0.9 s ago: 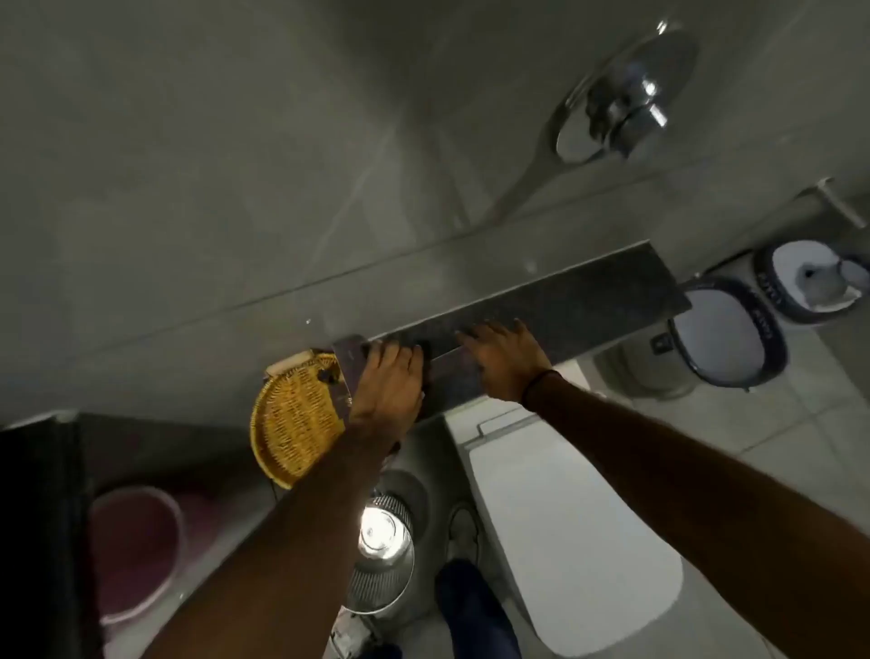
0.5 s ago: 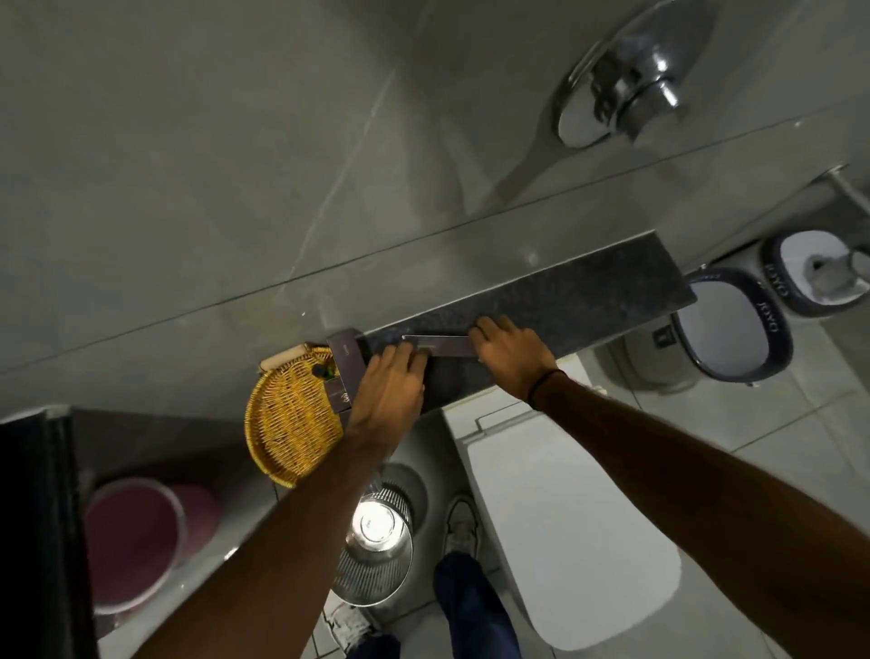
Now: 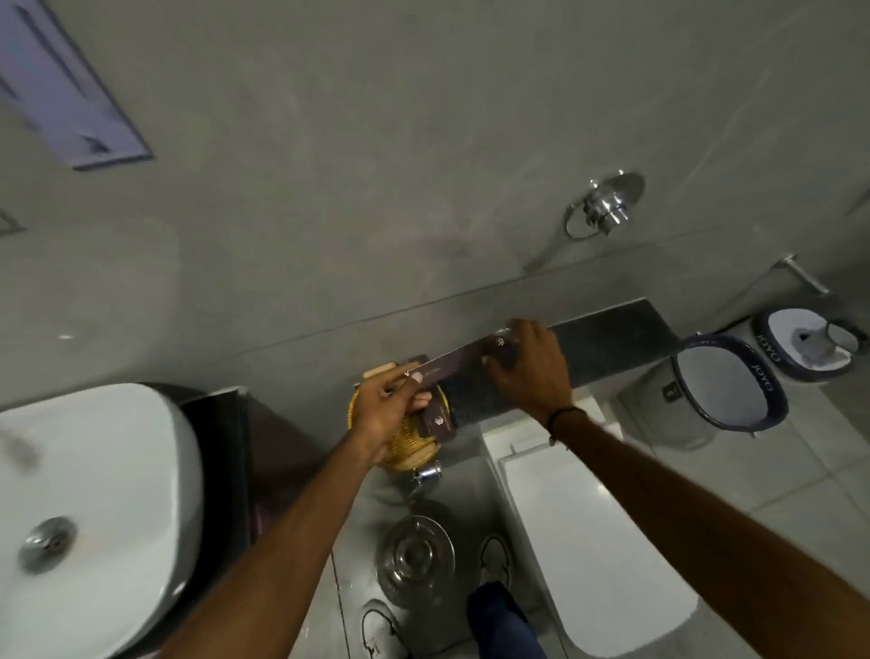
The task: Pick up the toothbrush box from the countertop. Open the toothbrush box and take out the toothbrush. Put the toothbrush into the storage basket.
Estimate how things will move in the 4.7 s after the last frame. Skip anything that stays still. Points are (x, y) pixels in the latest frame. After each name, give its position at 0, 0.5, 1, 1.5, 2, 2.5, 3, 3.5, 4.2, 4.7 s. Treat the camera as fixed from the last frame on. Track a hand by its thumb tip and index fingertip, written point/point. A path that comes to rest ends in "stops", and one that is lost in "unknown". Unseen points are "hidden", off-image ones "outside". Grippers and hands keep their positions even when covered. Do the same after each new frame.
long brown toothbrush box: (455, 360) (425, 325) (429, 296) (441, 269) (400, 268) (450, 335) (439, 481) (400, 553) stops
white toothbrush: hidden hidden hidden hidden hidden (305, 383) (318, 421) (333, 457) (415, 419) (394, 416)
small red, white and blue toothpaste tube: hidden hidden hidden hidden (310, 393) (281, 421) (287, 449) (298, 469) (356, 423) (374, 425)
left hand: (418, 379)/(418, 366) (320, 423)/(332, 401) (297, 396)/(303, 378) (297, 365)/(312, 351) (305, 381)/(329, 385) (252, 404)/(268, 427) (257, 430)/(264, 451) (270, 438)/(279, 463) (352, 422)/(346, 431) (377, 425)/(365, 417)
right hand: (487, 361)/(507, 329) (382, 350)/(392, 354) (363, 327)/(378, 326) (369, 295)/(389, 291) (285, 320)/(319, 296) (395, 357)/(411, 362) (387, 561)/(406, 529) (378, 433)/(389, 439) (413, 429)/(418, 425) (398, 411)/(404, 410)

